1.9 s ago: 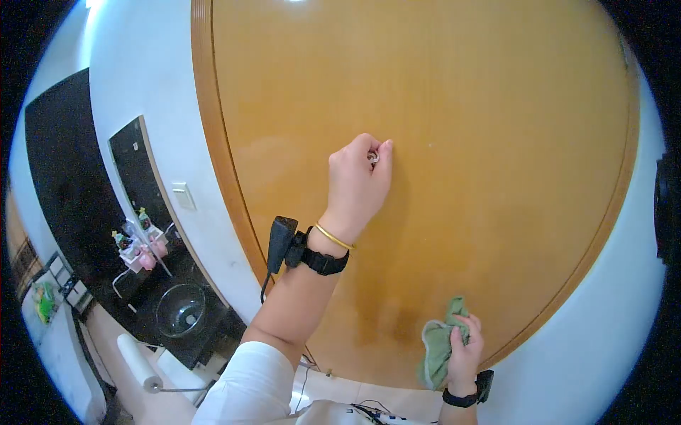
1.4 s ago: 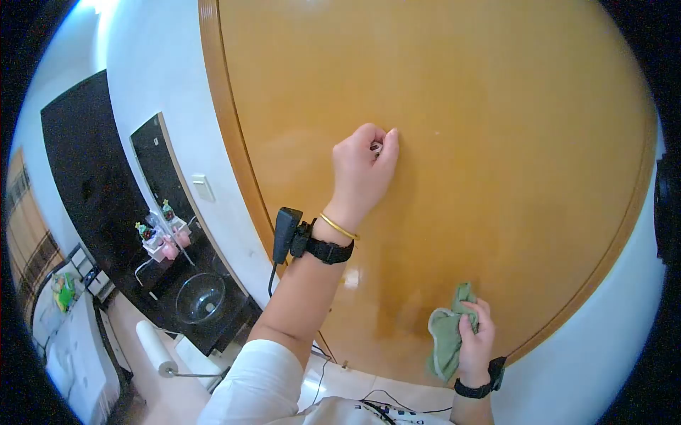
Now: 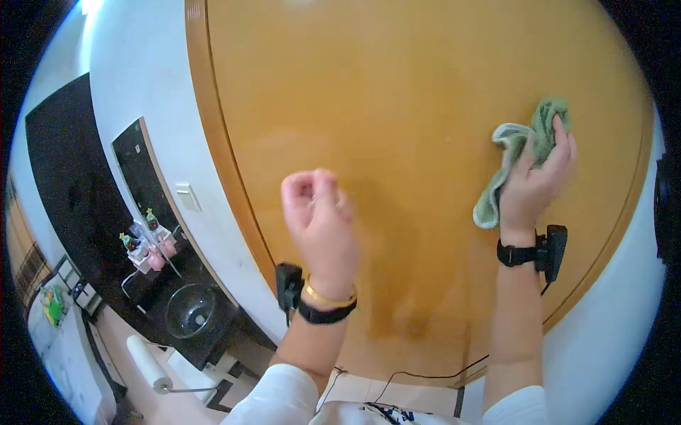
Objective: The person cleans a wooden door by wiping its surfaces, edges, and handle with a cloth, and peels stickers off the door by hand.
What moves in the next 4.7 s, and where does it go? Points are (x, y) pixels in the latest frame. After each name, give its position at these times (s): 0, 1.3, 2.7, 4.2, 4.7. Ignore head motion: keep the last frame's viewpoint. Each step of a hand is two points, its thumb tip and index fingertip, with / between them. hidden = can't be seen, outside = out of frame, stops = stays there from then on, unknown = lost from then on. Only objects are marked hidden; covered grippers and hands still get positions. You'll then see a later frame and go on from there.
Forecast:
green cleaning cloth: (521, 154) (393, 275) (583, 252) (405, 259) (466, 339)
crumpled sticker scraps: hidden (295, 299) (274, 267) (366, 289) hidden
left hand: (324, 170)/(324, 173) (290, 282)/(291, 267) (275, 253)/(274, 250) (374, 276)/(381, 266) (397, 178)/(403, 192)
right hand: (520, 140)/(537, 115) (407, 266)/(395, 253) (592, 236)/(609, 229) (415, 265)/(409, 239) (479, 317)/(479, 311)

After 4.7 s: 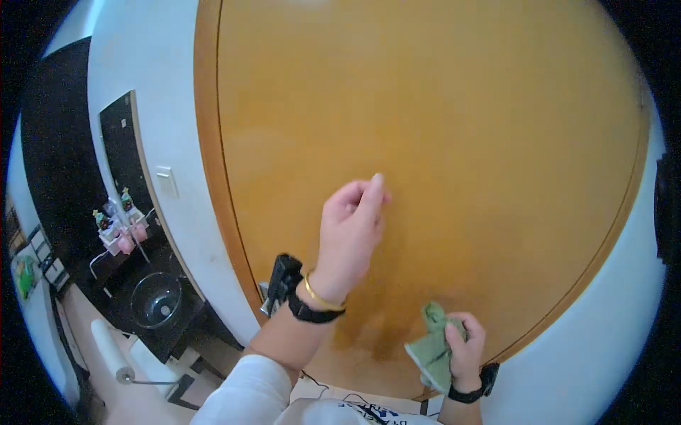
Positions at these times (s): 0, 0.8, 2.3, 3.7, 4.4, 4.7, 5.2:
green cleaning cloth: (434, 347) (433, 356) (446, 358) (300, 257) (549, 89) outside hidden
left hand: (382, 185)/(386, 199) (393, 144)/(368, 167) (441, 156)/(435, 154) (255, 238)/(267, 245) (274, 234)/(278, 241) (304, 201)/(305, 206) (289, 189)/(286, 188)
right hand: (448, 327)/(448, 322) (444, 338)/(444, 330) (460, 342)/(458, 335) (278, 269)/(262, 251) (524, 75)/(553, 51) outside unknown

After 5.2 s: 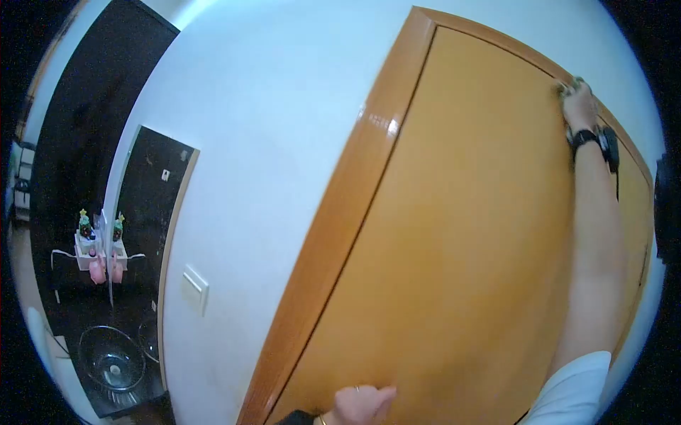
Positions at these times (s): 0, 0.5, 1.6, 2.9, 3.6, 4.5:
green cleaning cloth: (571, 92) (392, 69) (626, 133) (609, 119) (345, 177) (478, 370)
left hand: (395, 396)/(394, 397) (383, 399)/(386, 395) (363, 387)/(356, 386) (262, 234)/(261, 235) (312, 307)/(313, 305) (482, 397)/(481, 398)
right hand: (569, 85)/(579, 81) (387, 67)/(378, 59) (624, 134)/(625, 126) (605, 116)/(619, 104) (330, 189)/(316, 165) (463, 391)/(475, 359)

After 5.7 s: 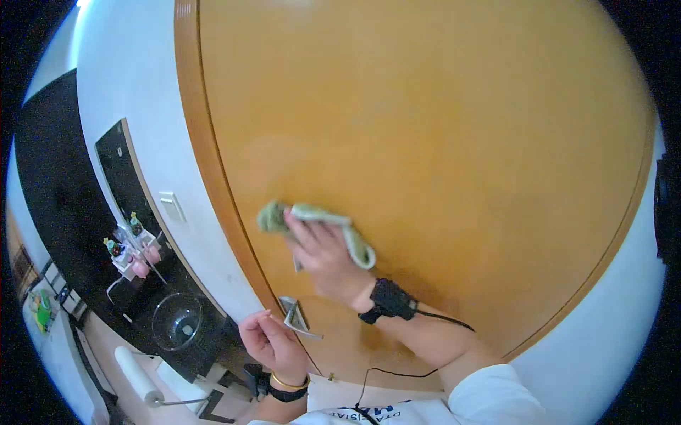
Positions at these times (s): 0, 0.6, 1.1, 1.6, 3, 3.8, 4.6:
green cleaning cloth: (306, 225) (480, 238) (545, 292) (615, 249) (571, 340) (279, 263) (294, 336)
left hand: (263, 317)/(267, 315) (302, 321)/(309, 321) (445, 302)/(444, 309) (483, 276)/(481, 279) (490, 359)/(493, 355) (300, 347)/(304, 352) (300, 342)/(309, 351)
right hand: (307, 258)/(294, 237) (491, 253)/(506, 223) (548, 287)/(543, 286) (608, 237)/(625, 225) (565, 330)/(579, 324) (278, 263)/(274, 246) (296, 350)/(298, 342)

